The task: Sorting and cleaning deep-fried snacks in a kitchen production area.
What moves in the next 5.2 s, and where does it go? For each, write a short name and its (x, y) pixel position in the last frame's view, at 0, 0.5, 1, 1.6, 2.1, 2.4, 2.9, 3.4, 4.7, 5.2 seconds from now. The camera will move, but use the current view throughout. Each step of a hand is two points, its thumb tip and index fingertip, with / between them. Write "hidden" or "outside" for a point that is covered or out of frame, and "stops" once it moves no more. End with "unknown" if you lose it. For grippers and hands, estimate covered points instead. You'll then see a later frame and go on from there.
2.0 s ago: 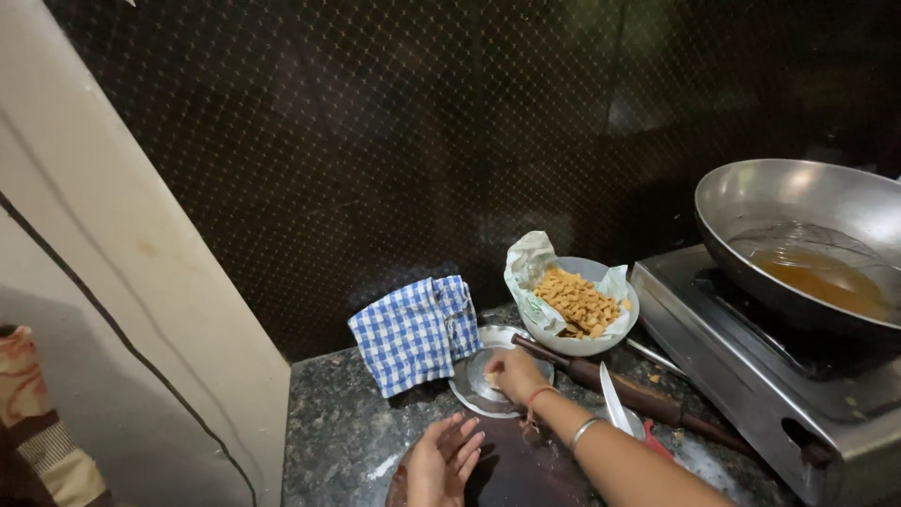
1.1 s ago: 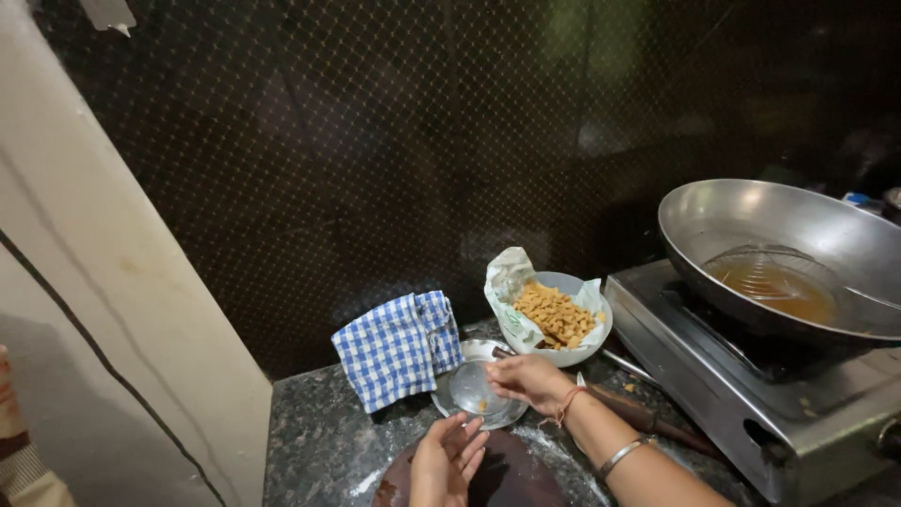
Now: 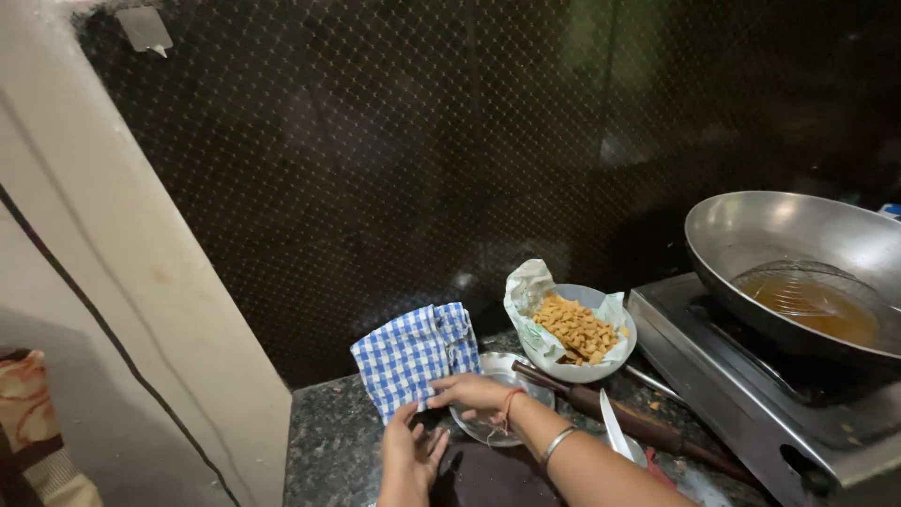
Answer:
blue and white checkered cloth: (414, 359) (432, 360) (496, 400) (478, 458) stops
shallow steel plate: (500, 400) (500, 400) (500, 400) (500, 400) (500, 400) (500, 400) (500, 400) (463, 370) (375, 367) (349, 362)
crumpled clear plastic bag: hidden (404, 331) (404, 331) (404, 331) (405, 329) (404, 316) (410, 306) (394, 365) (356, 432) (339, 422)
left hand: (410, 404)/(414, 408) (399, 375)/(430, 382) (465, 366)/(470, 356) (423, 384)/(412, 379) (413, 377)/(388, 380) (411, 362)/(396, 351) (412, 343)/(410, 335) (392, 380)/(394, 372) (342, 404)/(348, 406) (320, 403)/(325, 400)
right hand: (432, 402)/(426, 384) (461, 336)/(459, 325) (510, 356)/(481, 352) (526, 401)/(519, 372) (431, 372)/(443, 337) (435, 361)/(429, 341) (427, 350)/(426, 332) (500, 379)/(511, 371) (444, 345)/(441, 341) (371, 390)/(371, 374)

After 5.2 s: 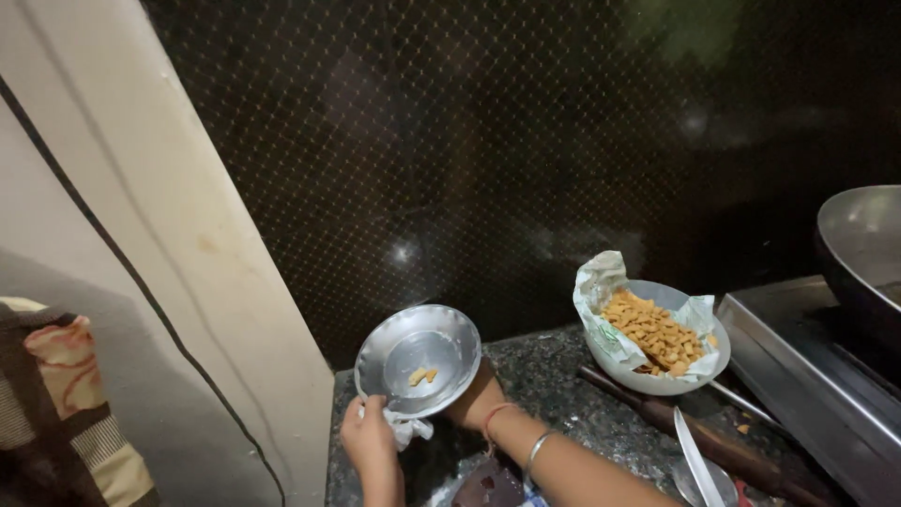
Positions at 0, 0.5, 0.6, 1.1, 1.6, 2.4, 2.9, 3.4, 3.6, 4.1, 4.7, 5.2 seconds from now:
blue and white checkered cloth: (535, 501) (535, 501) (535, 501) (535, 501) (535, 501) (535, 501) outside outside outside outside outside outside
shallow steel plate: (418, 361) (422, 376) (420, 378) (416, 384) stops
crumpled clear plastic bag: (407, 428) (413, 437) (416, 438) (380, 425) (472, 378) (433, 385) stops
round dark wooden rolling board: (489, 487) (489, 487) (489, 487) (489, 487) (489, 487) (489, 487) (489, 487) (489, 487) outside outside (631, 477) (567, 364)
left hand: (379, 398)/(382, 394) (389, 411)/(378, 411) (390, 410)/(379, 410) (350, 408)/(352, 409) (460, 394)/(455, 363) (539, 454)/(506, 419) outside/(560, 496) outside/(488, 506) outside outside (477, 501)/(441, 502) (473, 424)/(467, 428)
right hand: (432, 388)/(431, 369) (479, 348)/(468, 347) (469, 359)/(460, 359) (488, 356)/(481, 354) (469, 367)/(457, 376) (717, 450)/(710, 427) (715, 480)/(701, 437) outside/(636, 472) outside/(626, 486) (633, 506)/outside (635, 425)/(655, 394) (568, 310)/(584, 292)

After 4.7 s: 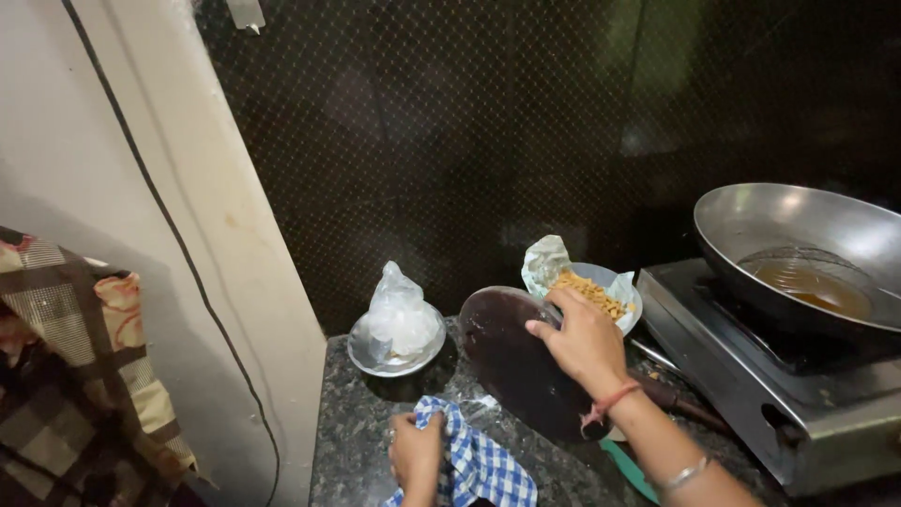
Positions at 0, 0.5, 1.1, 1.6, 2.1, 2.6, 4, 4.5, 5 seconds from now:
blue and white checkered cloth: (467, 459) (460, 418) stops
shallow steel plate: (396, 342) (398, 343) (394, 349) (391, 359) (398, 354) (399, 344) (414, 361) (410, 359) (406, 359)
round dark wooden rolling board: (531, 363) (500, 300) (464, 273) (465, 265) (470, 261) (465, 258) (455, 268) (451, 262) (448, 261)
left hand: (439, 413)/(413, 417) (440, 361)/(437, 367) (435, 363)/(433, 370) (414, 364)/(417, 366) (419, 376)/(421, 365) (409, 368)/(344, 362) (393, 370)/(410, 383) (386, 366)/(370, 389) (387, 365)/(351, 380)
right hand: (530, 324)/(547, 306) (497, 257)/(510, 245) (461, 237)/(464, 221) (464, 228)/(457, 211) (473, 233)/(459, 203) (476, 237)/(459, 198) (475, 245)/(449, 209) (479, 247)/(455, 205) (472, 247)/(465, 199)

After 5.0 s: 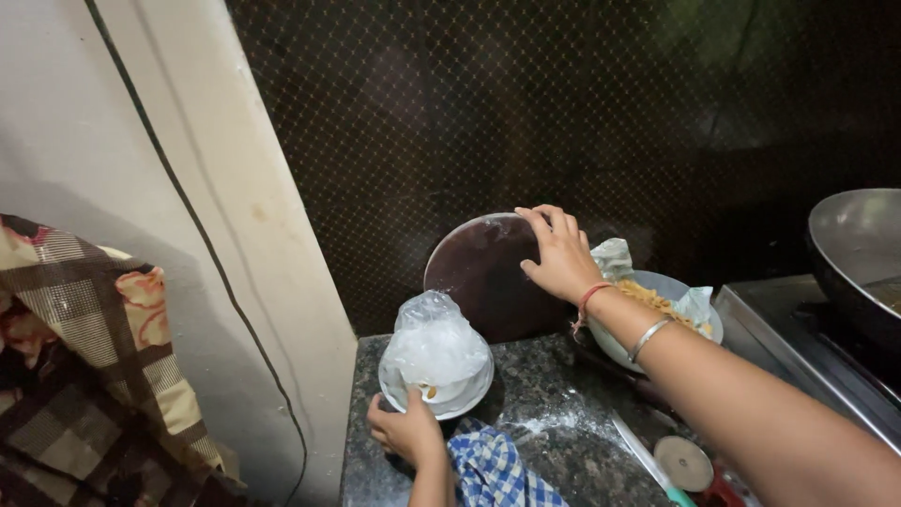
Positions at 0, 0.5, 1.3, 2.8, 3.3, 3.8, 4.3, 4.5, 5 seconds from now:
shallow steel plate: (435, 376) (435, 371) (434, 377) (447, 378) (456, 392) (434, 381) (415, 365) (412, 365) (411, 371)
crumpled clear plastic bag: (434, 344) (434, 344) (434, 344) (492, 376) (492, 365) (494, 353) (476, 352) (476, 348) (402, 362)
knife with teal handle: (656, 472) (656, 472) (652, 485) (499, 441) (534, 438) (519, 358) (484, 339) (483, 296) (420, 337)
left hand: (416, 386)/(375, 399) (427, 382)/(388, 374) (480, 393)/(467, 387) (435, 403)/(412, 396) (429, 425)/(411, 392) (407, 417)/(388, 388) (385, 399)/(366, 380) (389, 391)/(363, 376) (384, 402)/(371, 384)
right hand: (524, 266)/(521, 210) (560, 322)/(567, 279) (669, 493)/(674, 484) (493, 420)/(496, 386) (535, 472)/(541, 406) (528, 381)/(529, 354) (485, 361)/(494, 354) (494, 331)/(498, 333) (432, 354)/(431, 340)

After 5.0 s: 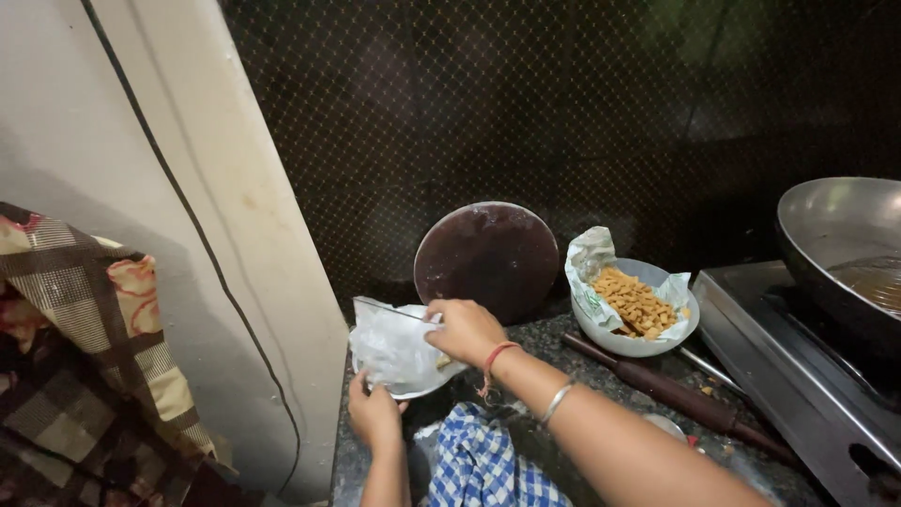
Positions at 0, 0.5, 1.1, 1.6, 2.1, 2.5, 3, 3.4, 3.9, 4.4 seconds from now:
knife with teal handle: (415, 317) (400, 350) (414, 353) stops
pizza cutter with red handle: (681, 435) (681, 435) (681, 435) (662, 449) (668, 463) (498, 340) (425, 335) (431, 346) (432, 347) (452, 347)
dark wooden rolling pin: (673, 394) (673, 394) (673, 394) (673, 394) (673, 394) (673, 394) (673, 394) (673, 394) (679, 408) (669, 442)
left hand: (379, 386)/(365, 369) (387, 395)/(367, 372) (369, 392)/(355, 373) (408, 359)/(397, 343) (404, 358)/(393, 345) (410, 352)/(401, 333) (410, 347)/(394, 342) (420, 345)/(401, 333) (437, 350)/(425, 333) (482, 380)/(475, 362)
right hand: (427, 335)/(425, 322) (426, 352)/(394, 332) (595, 395)/(599, 386) (646, 461)/(657, 404) (639, 448)/(665, 407) (475, 328)/(471, 287) (426, 341)/(417, 319) (536, 355)/(539, 331) (646, 398)/(652, 375) (643, 420)/(661, 381)

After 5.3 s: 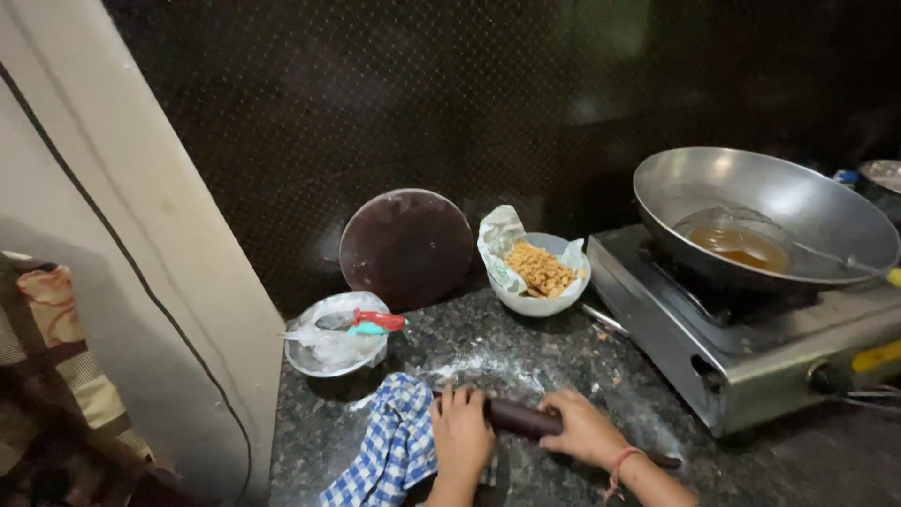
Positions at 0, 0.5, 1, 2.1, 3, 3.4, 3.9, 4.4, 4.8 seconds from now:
dark wooden rolling pin: (528, 420) (521, 387) (510, 322) (363, 299) (365, 300) stops
slim steel gas lighter: (605, 320) (605, 320) (605, 320) (605, 320) (605, 320) (605, 320) (597, 329) (588, 339) hidden
left hand: (480, 416)/(479, 393) (491, 387)/(494, 372) (457, 319)/(455, 298) (366, 296)/(344, 293) (369, 306)/(344, 300) (410, 355)/(401, 350) (500, 345)/(492, 340) (528, 296)/(509, 304) (526, 298)/(517, 304)
right hand: (545, 444)/(544, 408) (525, 418)/(517, 378) (531, 360)/(553, 355) (406, 298)/(412, 295) (480, 299)/(481, 287) (553, 298)/(551, 290) (588, 330)/(601, 314) (599, 333)/(599, 335) (603, 341)/(591, 337)

